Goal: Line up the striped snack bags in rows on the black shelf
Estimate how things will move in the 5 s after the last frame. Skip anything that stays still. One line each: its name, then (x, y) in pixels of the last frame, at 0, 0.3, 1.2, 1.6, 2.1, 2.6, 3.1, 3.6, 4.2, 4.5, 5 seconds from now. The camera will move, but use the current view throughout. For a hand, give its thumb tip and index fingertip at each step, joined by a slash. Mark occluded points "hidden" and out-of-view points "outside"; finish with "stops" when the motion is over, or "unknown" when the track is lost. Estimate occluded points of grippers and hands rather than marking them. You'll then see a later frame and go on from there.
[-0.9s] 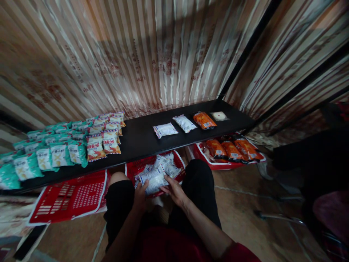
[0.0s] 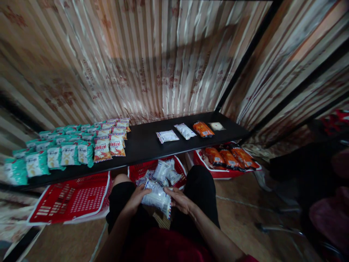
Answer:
striped-edge cream and orange snack bag: (156, 198) (157, 201) (153, 197) (151, 181) (152, 169) (146, 158) (141, 155) (141, 154) (139, 157) (143, 159) (143, 156)
left hand: (151, 190)/(153, 187) (151, 192)/(151, 189) (144, 184)/(147, 184) (144, 170)/(145, 171) (144, 160)/(142, 160) (137, 153)/(135, 155) (134, 149)/(136, 152) (137, 149)/(136, 152) (136, 152)/(133, 154) (140, 152)/(137, 154) (138, 148)/(140, 152)
right hand: (164, 189)/(161, 194) (163, 192)/(161, 197) (159, 187)/(155, 187) (159, 173)/(155, 175) (158, 163)/(154, 164) (148, 159)/(147, 155) (145, 164)/(142, 154) (146, 166)/(141, 158) (146, 172)/(142, 161) (147, 160)/(147, 155) (145, 156)/(146, 155)

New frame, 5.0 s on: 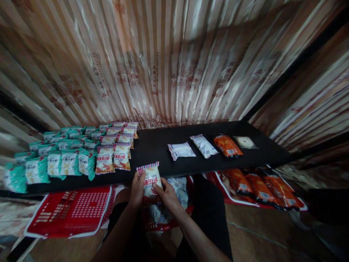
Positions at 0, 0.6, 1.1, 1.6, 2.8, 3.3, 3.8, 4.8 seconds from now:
striped-edge cream and orange snack bag: (150, 181) (153, 168) (151, 157) (152, 142) (148, 129) (145, 129) stops
left hand: (145, 170)/(146, 171) (149, 167)/(148, 166) (145, 159)/(144, 156) (149, 152)/(148, 145) (147, 142)/(147, 136) (148, 144)/(148, 135) (148, 144)/(147, 135) (153, 155)/(154, 149)
right hand: (153, 184)/(153, 179) (155, 169)/(157, 165) (154, 159)/(155, 154) (154, 143)/(156, 141) (150, 130)/(153, 128) (148, 133)/(149, 128) (147, 134)/(148, 127) (154, 149)/(151, 145)

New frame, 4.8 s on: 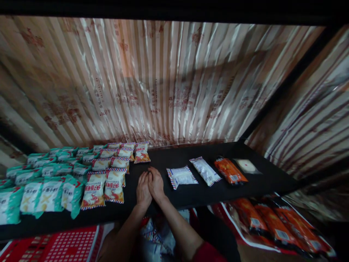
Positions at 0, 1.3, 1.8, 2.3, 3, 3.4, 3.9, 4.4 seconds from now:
striped-edge cream and orange snack bag: hidden hidden (148, 250) (149, 259) (149, 257) (149, 251) (154, 253) (159, 252)
left hand: (149, 183)/(151, 175) (148, 254)/(149, 242) (147, 259)/(145, 243) (142, 256)/(145, 241) (141, 251)/(141, 238) (141, 251)/(142, 239) (145, 255)/(146, 239) (149, 260)/(150, 239)
right hand: (151, 175)/(148, 170) (157, 250)/(151, 238) (157, 257)/(151, 247) (160, 259)/(153, 249) (159, 252)/(157, 241) (156, 249)/(158, 244) unknown

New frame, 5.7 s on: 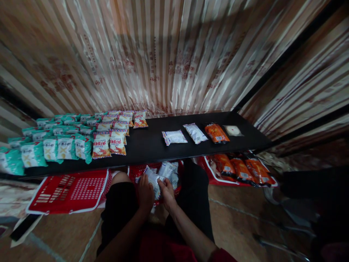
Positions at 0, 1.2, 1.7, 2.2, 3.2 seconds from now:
striped-edge cream and orange snack bag: (153, 182) (146, 179) stops
right hand: (159, 179)/(159, 181) (151, 182)/(148, 175) (150, 182)/(146, 175) (148, 183)/(147, 175) (146, 183)/(145, 180)

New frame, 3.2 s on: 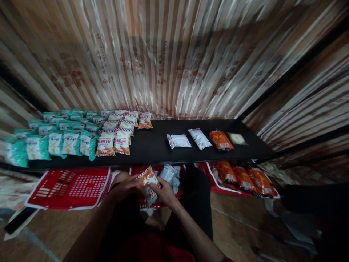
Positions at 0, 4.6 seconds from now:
left hand: (143, 182)/(148, 181) (145, 179)/(145, 172)

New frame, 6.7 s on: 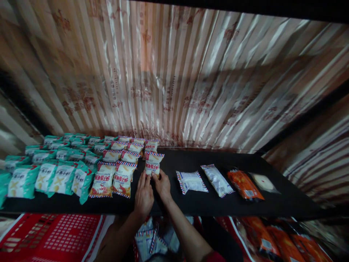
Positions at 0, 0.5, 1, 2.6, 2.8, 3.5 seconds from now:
striped-edge cream and orange snack bag: (153, 165) (151, 156) (150, 154) (149, 152) (149, 152) (148, 157)
left hand: (148, 186)/(150, 175) (146, 177)/(148, 166) (146, 176)/(148, 165) (148, 176)/(149, 163) (147, 176)/(148, 164) (155, 191)/(159, 184)
right hand: (154, 173)/(153, 170) (152, 163)/(156, 158) (151, 162)/(155, 157) (150, 157)/(154, 152) (151, 160)/(155, 155) (159, 189)/(155, 180)

